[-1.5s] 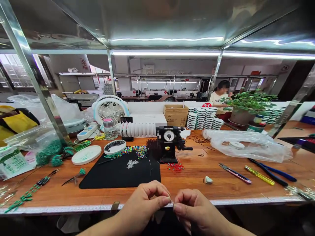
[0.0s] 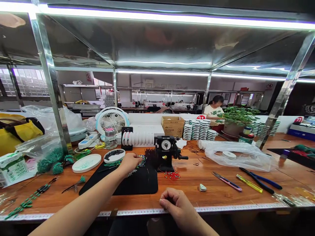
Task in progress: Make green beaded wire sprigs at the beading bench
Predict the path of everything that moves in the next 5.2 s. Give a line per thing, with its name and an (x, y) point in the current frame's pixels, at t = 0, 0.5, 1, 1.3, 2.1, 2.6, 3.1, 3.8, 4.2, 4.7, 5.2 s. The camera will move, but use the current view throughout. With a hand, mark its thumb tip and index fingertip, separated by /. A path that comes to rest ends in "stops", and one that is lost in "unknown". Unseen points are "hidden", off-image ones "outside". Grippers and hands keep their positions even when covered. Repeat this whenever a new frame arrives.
thin dark brown wire: hidden (164, 195) (155, 205) (149, 212) (148, 200) (146, 204) (146, 204) (147, 204) (151, 191) (143, 209) (146, 210)
left hand: (144, 158)/(141, 162) (160, 231)/outside (155, 222)/outside outside (155, 220)/(153, 229) (148, 209)/(150, 212) (149, 209)/(150, 216) (152, 211)/(154, 220) (157, 195)/(153, 206) (152, 219)/(149, 232) (152, 220)/(152, 235)
right hand: (160, 199)/(164, 206) (150, 214)/(152, 222) (148, 218)/(149, 227) (146, 220)/(149, 230) (150, 201)/(150, 208) (152, 214)/(154, 226) (156, 222)/(157, 233) (153, 218)/(156, 230) (153, 195)/(154, 212) (154, 227)/outside (154, 223)/outside

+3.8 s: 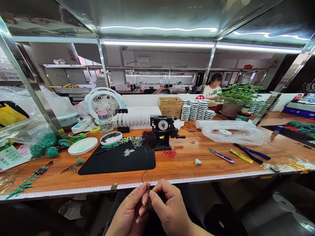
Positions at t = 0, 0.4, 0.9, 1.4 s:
thin dark brown wire: (143, 180) (147, 168) (140, 183) (142, 184)
left hand: (148, 185)/(150, 192) (153, 171)/(149, 181) (148, 191)/(146, 201) (148, 192)/(149, 203)
right hand: (149, 191)/(152, 199) (148, 171)/(150, 186) (151, 198)/(155, 204) (151, 194)/(155, 205)

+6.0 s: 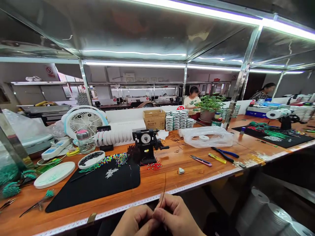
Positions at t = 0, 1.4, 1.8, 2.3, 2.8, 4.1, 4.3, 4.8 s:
thin dark brown wire: (163, 195) (163, 179) (149, 184) (146, 186) (145, 190) (144, 191) (143, 191) (141, 193)
right hand: (155, 209)/(161, 215) (154, 186)/(159, 197) (143, 190)/(146, 198) (142, 189)/(145, 201) (135, 199)/(138, 207) (140, 189)/(139, 204) (137, 192)/(136, 208) (135, 195)/(135, 211)

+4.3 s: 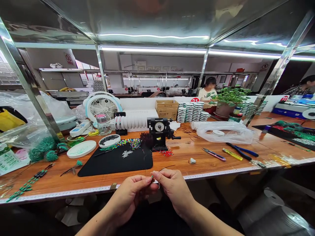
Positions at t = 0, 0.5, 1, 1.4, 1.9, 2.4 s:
thin dark brown wire: (158, 172) (157, 173) (128, 171) (155, 175) (156, 169) (154, 164)
small green bead: (152, 177) (149, 178) (127, 172) (154, 181) (154, 172) (154, 164)
left hand: (153, 178)/(155, 183) (153, 181)/(155, 186) (129, 177)/(129, 176) (155, 182)/(153, 188) (154, 172)/(152, 175) (153, 167)/(153, 170)
right hand: (154, 171)/(152, 184) (151, 174)/(150, 187) (151, 188)/(147, 185) (150, 212)/(149, 215) (152, 209)/(149, 201) (157, 162)/(154, 165)

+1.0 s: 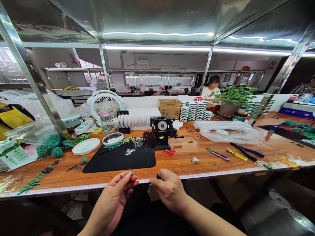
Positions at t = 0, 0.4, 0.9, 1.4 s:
thin dark brown wire: (131, 170) (159, 174) (159, 168) (157, 163)
small green bead: (130, 170) (157, 180) (157, 171) (157, 163)
left hand: (132, 175)/(133, 174) (158, 181)/(156, 187) (158, 171)/(155, 173) (156, 166)/(156, 169)
right hand: (154, 187)/(150, 183) (153, 210)/(152, 214) (155, 207)/(152, 200) (160, 161)/(157, 164)

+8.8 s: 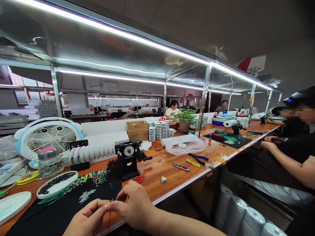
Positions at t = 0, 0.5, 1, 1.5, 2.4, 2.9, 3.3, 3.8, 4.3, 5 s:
thin dark brown wire: (111, 201) (112, 193) (112, 199) (117, 191) (116, 197) (117, 196) (120, 192) (119, 196) (118, 200) (124, 194)
right hand: (109, 204)/(114, 201) (116, 190)/(113, 195) (108, 210)/(110, 216) (114, 188)/(115, 191) (121, 193)/(116, 198) (121, 198)/(118, 202) (122, 193)/(119, 198) (121, 195)/(118, 201) (122, 197)/(119, 202) (126, 191)/(128, 194)

